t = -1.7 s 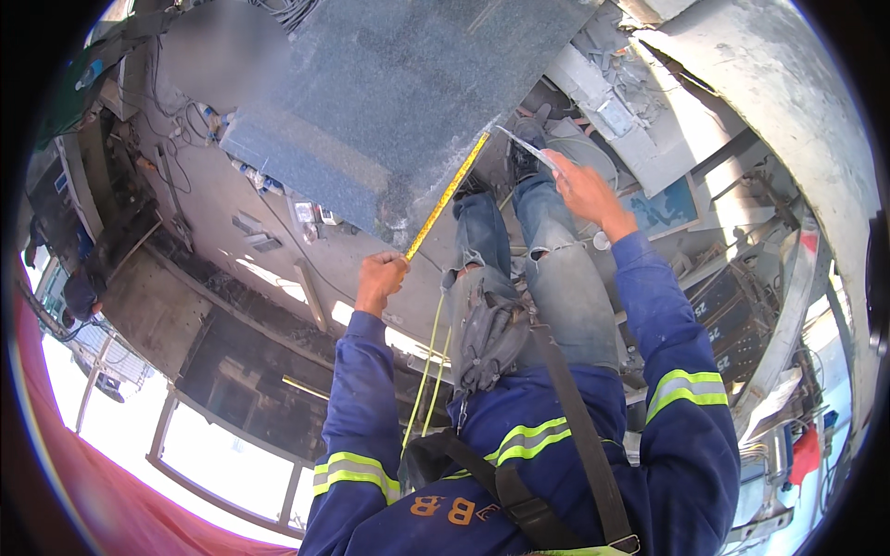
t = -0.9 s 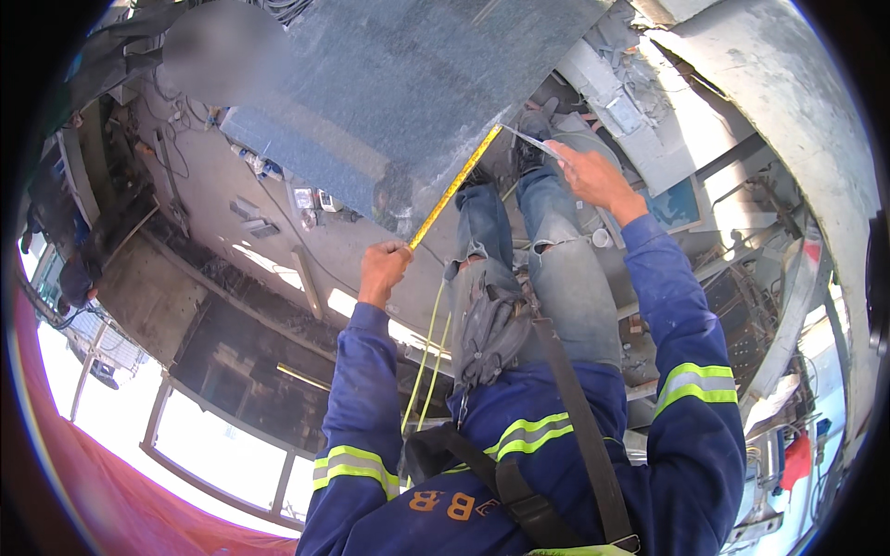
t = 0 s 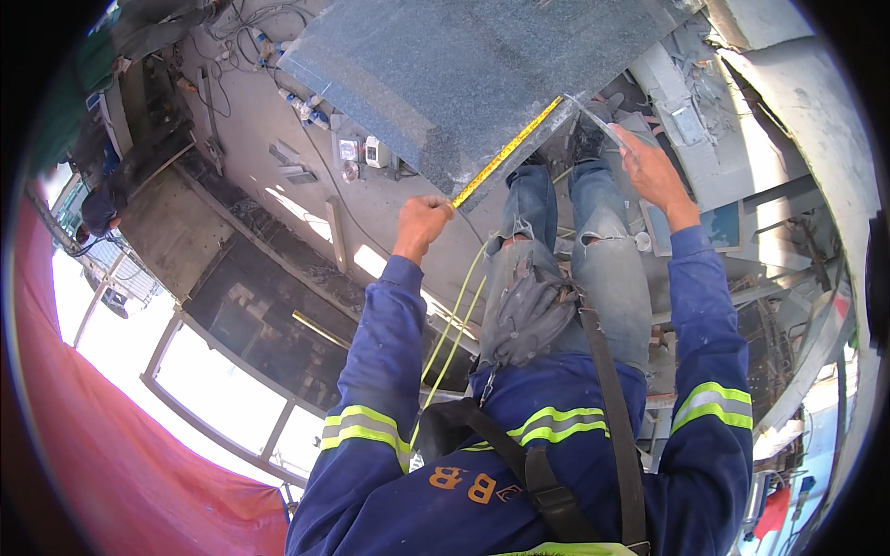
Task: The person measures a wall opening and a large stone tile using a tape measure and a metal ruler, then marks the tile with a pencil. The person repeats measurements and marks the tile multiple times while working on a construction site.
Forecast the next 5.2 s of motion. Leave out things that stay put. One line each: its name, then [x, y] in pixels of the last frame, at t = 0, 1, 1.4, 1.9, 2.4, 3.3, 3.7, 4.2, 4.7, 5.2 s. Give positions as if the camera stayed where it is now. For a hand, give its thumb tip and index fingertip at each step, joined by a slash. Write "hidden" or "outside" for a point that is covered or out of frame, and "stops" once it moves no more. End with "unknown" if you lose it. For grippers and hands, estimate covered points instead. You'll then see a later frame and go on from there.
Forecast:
yellow tape measure with orange case: [455, 204] [451, 205] [451, 204] [447, 205] [447, 206] [432, 189] stops
pointed flat metal strip: [601, 124] [597, 127] [594, 123] [593, 127] [588, 123] [644, 148] [636, 138] [626, 135] [586, 115] [583, 113]
left hand: [449, 209]/[448, 208] [443, 210]/[445, 212] [441, 211]/[445, 214] [441, 211]/[443, 215] [442, 212]/[443, 215] [425, 197]/[427, 199] stops
right hand: [625, 151]/[614, 125] [619, 152]/[606, 123] [617, 152]/[604, 124] [619, 156]/[605, 129] [616, 156]/[605, 126] [656, 184]/[655, 155] [651, 173]/[649, 147] [640, 167]/[636, 139] [610, 142]/[599, 115] [607, 140]/[594, 112]

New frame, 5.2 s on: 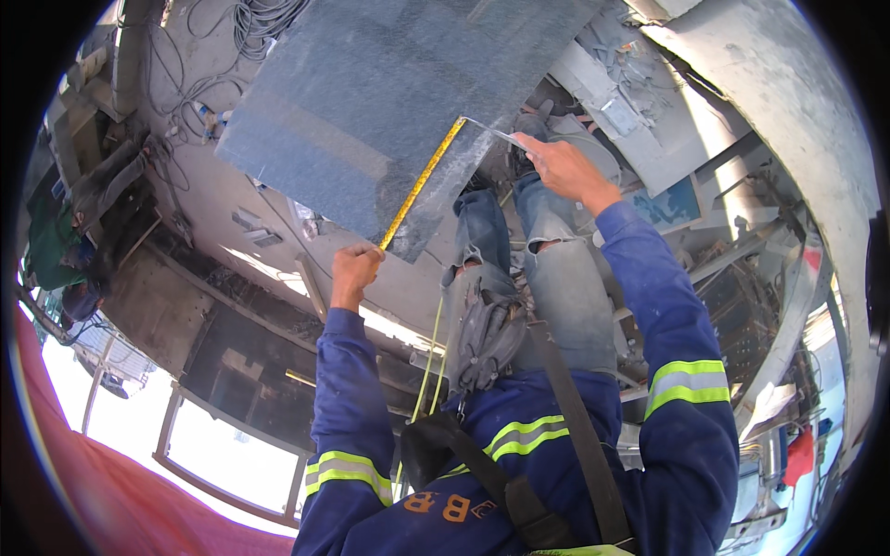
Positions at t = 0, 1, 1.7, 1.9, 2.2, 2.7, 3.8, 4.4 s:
yellow tape measure with orange case: [384, 246] [383, 247] [391, 290] [407, 293] [393, 302] [354, 358] hidden [357, 372]
pointed flat metal strip: [506, 136] [520, 112] [628, 191] [611, 159] [594, 155] [485, 215] [417, 254] [431, 229]
left hand: [378, 253]/[380, 256] [376, 253]/[378, 256] [405, 281]/[403, 274] [413, 298]/[398, 274] [403, 312]/[393, 286] [361, 366]/[362, 349] [366, 373]/[362, 361] [366, 370]/[358, 362]
right hand: [534, 157]/[517, 133] [550, 142]/[538, 115] [619, 216]/[619, 212] [604, 187]/[602, 178] [588, 182]/[587, 173] [480, 237]/[495, 220] [448, 278]/[454, 261] [458, 264]/[460, 246]

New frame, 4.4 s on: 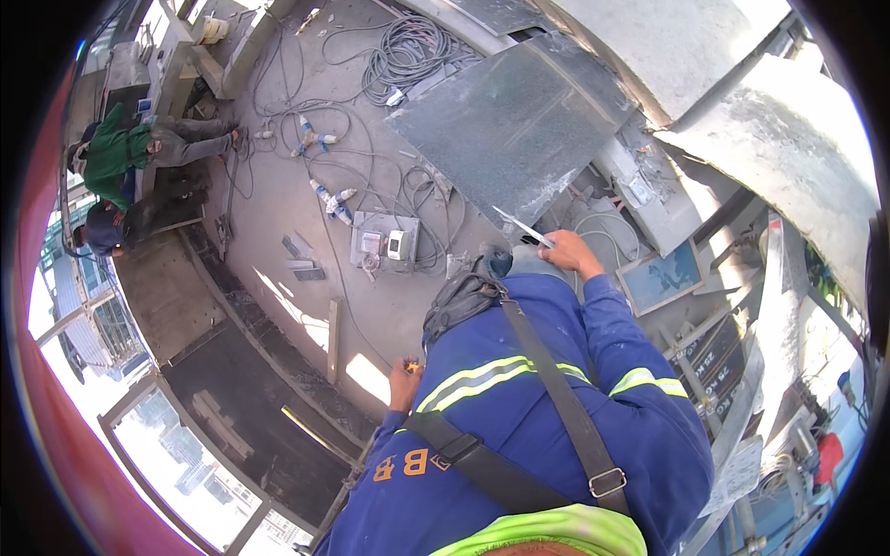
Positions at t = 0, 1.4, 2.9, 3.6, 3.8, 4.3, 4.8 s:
yellow tape measure with orange case: [412, 367] [295, 272] [179, 232] [177, 234] [174, 238] [167, 219] [163, 212]
pointed flat metal strip: [526, 228] [275, 248] [223, 135] [164, 148] [173, 161] [195, 128] [168, 127]
left hand: [424, 364]/[414, 359] [297, 261]/[282, 261] [177, 226]/[180, 227] [174, 233]/[179, 236] [173, 231]/[178, 234] [165, 214]/[170, 216] [161, 207]/[165, 208]
right hand: [542, 254]/[542, 247] [284, 268]/[287, 263] [219, 138]/[225, 135] [171, 163]/[172, 157] [180, 170]/[182, 164] [201, 143]/[203, 137] [169, 146]/[177, 146]

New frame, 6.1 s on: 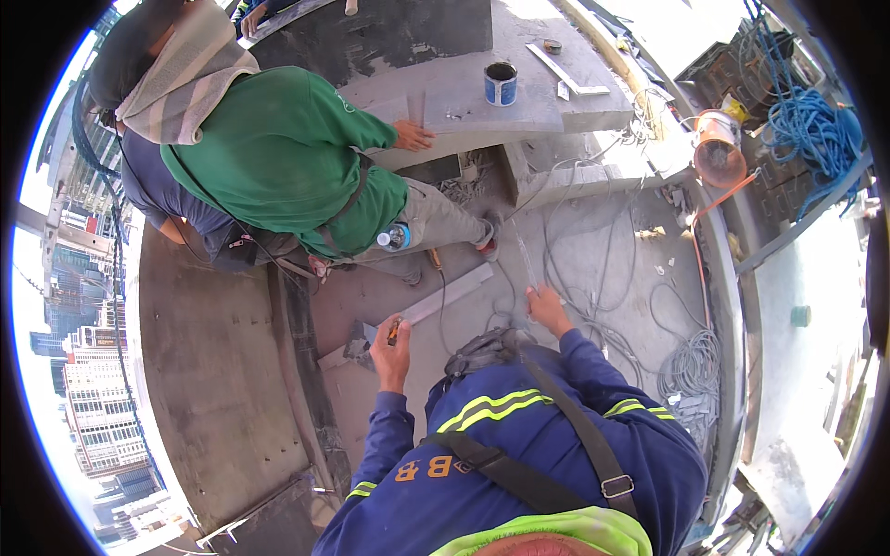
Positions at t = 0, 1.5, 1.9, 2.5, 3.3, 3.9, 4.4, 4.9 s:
yellow tape measure with orange case: [394, 331] [419, 360] [502, 294] [504, 234] [503, 207] [531, 210] [518, 190] [526, 216]
pointed flat metal strip: [526, 257] [509, 247] [524, 256] [652, 214] [575, 225] [612, 216] [600, 197] [536, 197]
left hand: [404, 323]/[396, 318] [434, 357]/[426, 353] [516, 304]/[515, 271] [503, 245]/[499, 238] [503, 215]/[498, 212] [530, 217]/[529, 214] [522, 193]/[518, 193] [530, 206]/[530, 211]
right hand: [527, 289]/[527, 297] [508, 287]/[507, 277] [518, 289]/[515, 293] [615, 232]/[611, 240] [555, 216]/[545, 223] [580, 218]/[579, 224] [578, 206]/[571, 206] [522, 215]/[528, 209]

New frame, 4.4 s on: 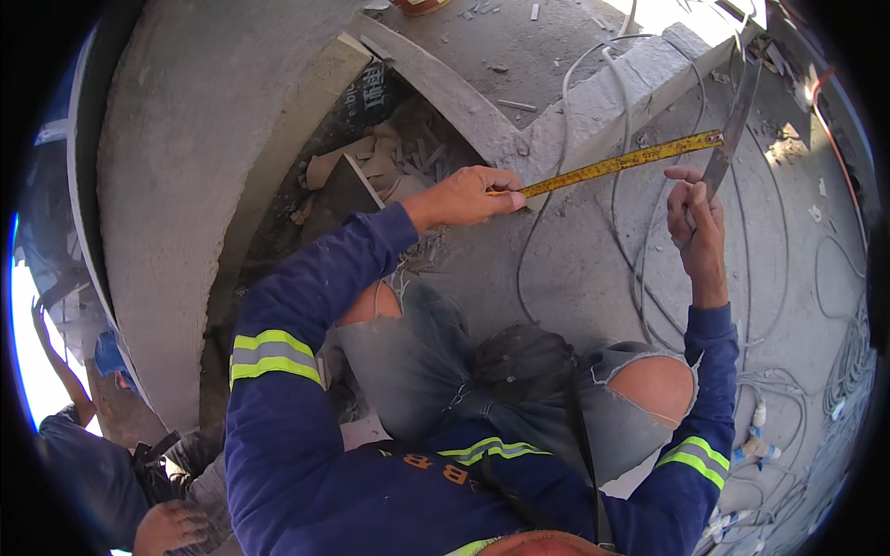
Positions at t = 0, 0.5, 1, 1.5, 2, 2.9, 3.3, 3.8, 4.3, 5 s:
yellow tape measure with orange case: [509, 196] [562, 249] [572, 254] [625, 264] [563, 231] [548, 219] [545, 218] [537, 223] [544, 223] [539, 269]
pointed flat metal strip: [734, 125] [562, 190] [562, 207] [677, 221] [575, 151] [501, 156] [496, 156] [486, 165] [487, 163] [577, 218]
left hand: [520, 202]/[516, 202] [560, 220]/[565, 225] [472, 169]/[485, 173] [280, 194]/[284, 195] [221, 171]/[219, 164] [244, 159]/[232, 147] [234, 155]/[228, 145] [230, 160]/[221, 150] [246, 155]/[235, 149] [232, 160]/[229, 154]
right hand: [691, 181]/[665, 179] [548, 263]/[559, 226] [571, 271]/[577, 241] [687, 283]/[695, 249] [582, 214]/[585, 203] [502, 216]/[516, 199] [499, 219]/[515, 198] [488, 226]/[502, 207] [488, 226]/[506, 209] [577, 277]/[588, 253]

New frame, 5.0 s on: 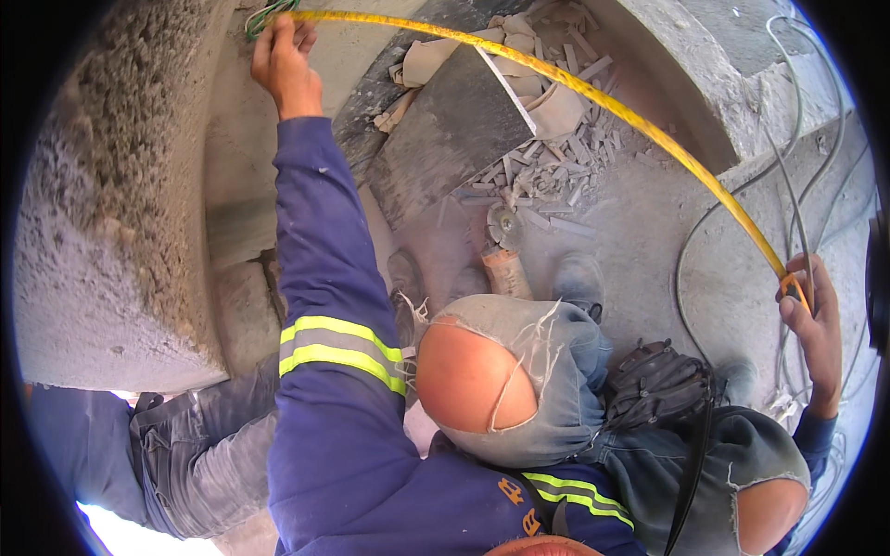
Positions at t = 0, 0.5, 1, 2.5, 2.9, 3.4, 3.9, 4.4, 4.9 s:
yellow tape measure with orange case: [794, 292] [787, 329] [726, 274] [702, 239] [701, 239] [700, 237] [703, 241] [800, 319] [795, 352]
pointed flat metal strip: [794, 215] [782, 293] [697, 208] [675, 171] [675, 170] [671, 169] [674, 174] [800, 271] [828, 320]
left hand: [282, 23]/[280, 17] outside outside outside outside outside outside [292, 8]/[294, 5] outside
right hand: [783, 298]/[786, 265] [775, 343]/[778, 318] [719, 287]/[715, 268] [691, 245]/[686, 231] [690, 245]/[686, 230] [689, 246]/[682, 229] [693, 247]/[684, 233] [772, 332]/[771, 306] [803, 405]/[809, 361]

